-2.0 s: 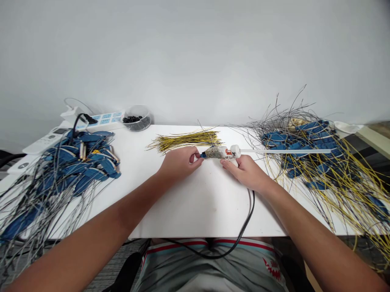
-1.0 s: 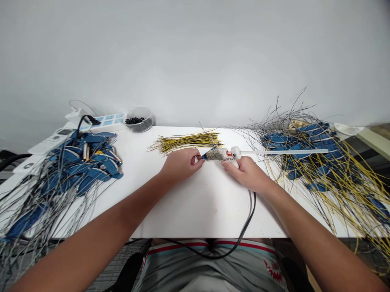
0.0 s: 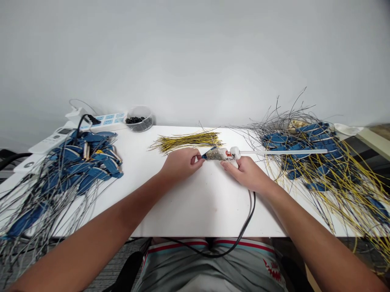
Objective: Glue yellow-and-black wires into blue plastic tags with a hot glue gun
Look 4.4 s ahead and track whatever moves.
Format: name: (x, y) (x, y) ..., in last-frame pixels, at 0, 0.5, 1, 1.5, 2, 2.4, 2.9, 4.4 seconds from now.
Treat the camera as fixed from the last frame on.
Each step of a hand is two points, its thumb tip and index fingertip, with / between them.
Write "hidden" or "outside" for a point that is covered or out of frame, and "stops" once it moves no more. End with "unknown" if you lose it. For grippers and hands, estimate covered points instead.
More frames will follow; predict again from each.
white hot glue gun: (227, 155) (227, 154) (227, 155) (228, 155) (258, 141) (249, 143) (252, 148) (252, 148)
left hand: (203, 160)/(196, 163) (203, 160)/(197, 163) (203, 160)/(197, 164) (203, 160)/(197, 163) (204, 160)/(197, 163) (204, 160)/(196, 163) (204, 160)/(196, 164) (204, 160)/(199, 154)
right hand: (222, 163)/(238, 172) (223, 164)/(239, 173) (223, 164)/(237, 174) (223, 165)/(231, 174) (258, 139)/(249, 147) (242, 147)/(247, 152) (222, 148)/(223, 151) (212, 161)/(214, 163)

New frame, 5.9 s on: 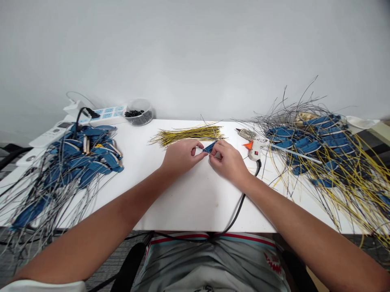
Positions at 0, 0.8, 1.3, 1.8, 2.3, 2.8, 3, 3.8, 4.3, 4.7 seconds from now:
white hot glue gun: (255, 142) (255, 142) (255, 142) (255, 142) (255, 142) (255, 142) (255, 142) (252, 133) (226, 149) (226, 150)
right hand: (214, 156)/(216, 158) (213, 154)/(212, 152) (213, 155)/(210, 154) (213, 155)/(210, 156) (213, 153)/(209, 155) (212, 151)/(210, 148) (241, 138)/(250, 147) (241, 149)/(245, 152) (225, 158)/(228, 163) (226, 160)/(229, 164)

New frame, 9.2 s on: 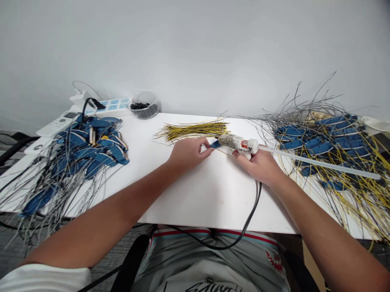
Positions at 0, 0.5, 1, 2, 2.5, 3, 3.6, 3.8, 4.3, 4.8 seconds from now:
white hot glue gun: (241, 144) (238, 147) (240, 146) (247, 140) (249, 138) (249, 139) (250, 139) (257, 137) (259, 133) (259, 133)
left hand: (213, 150)/(207, 150) (214, 148)/(207, 149) (213, 148)/(205, 149) (212, 151)/(208, 145) (214, 142)/(210, 136) (219, 152)/(208, 154) (221, 162)/(206, 168) (213, 153)/(214, 163) (213, 152)/(214, 157) (216, 151)/(207, 157)
right hand: (236, 155)/(235, 156) (236, 156)/(241, 161) (238, 156)/(241, 159) (241, 150)/(239, 150) (243, 147)/(242, 148) (242, 147)/(244, 152) (240, 147)/(240, 148) (246, 143)/(240, 146) stops

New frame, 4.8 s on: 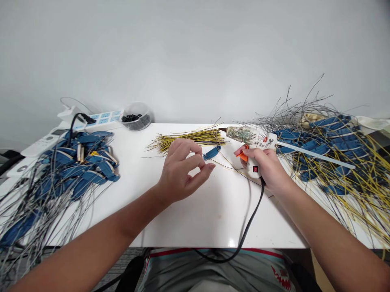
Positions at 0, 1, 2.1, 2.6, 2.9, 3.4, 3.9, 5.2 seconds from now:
white hot glue gun: (253, 141) (251, 142) (245, 153) (244, 153) (252, 147) (252, 144) stops
left hand: (209, 164)/(200, 171) (201, 162)/(206, 166) (201, 149)/(190, 159) (200, 149)/(190, 159) (200, 149)/(190, 158) (201, 154)/(195, 162) (203, 154)/(185, 169) (204, 157)/(192, 168)
right hand: (242, 151)/(236, 153) (242, 152)/(235, 155) (237, 166)/(231, 168) (237, 166)/(231, 170) (243, 162)/(236, 163) (243, 157)/(237, 159) stops

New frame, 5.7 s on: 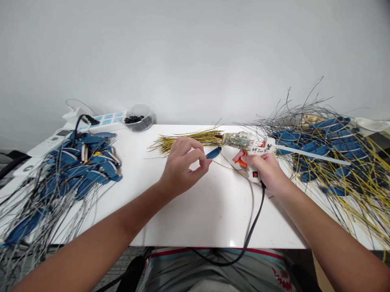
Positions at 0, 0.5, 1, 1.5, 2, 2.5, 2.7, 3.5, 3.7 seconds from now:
white hot glue gun: (251, 146) (248, 150) (235, 159) (235, 164) stops
left hand: (207, 160)/(198, 167) (208, 161)/(199, 167) (212, 163)/(203, 164) (210, 158)/(201, 160) (210, 160)/(202, 163) (208, 161)/(201, 165) (213, 164)/(208, 163) (211, 164)/(211, 162) (211, 164)/(211, 162)
right hand: (240, 159)/(236, 160) (239, 161)/(233, 161) (233, 170)/(232, 169) (232, 173)/(236, 174) stops

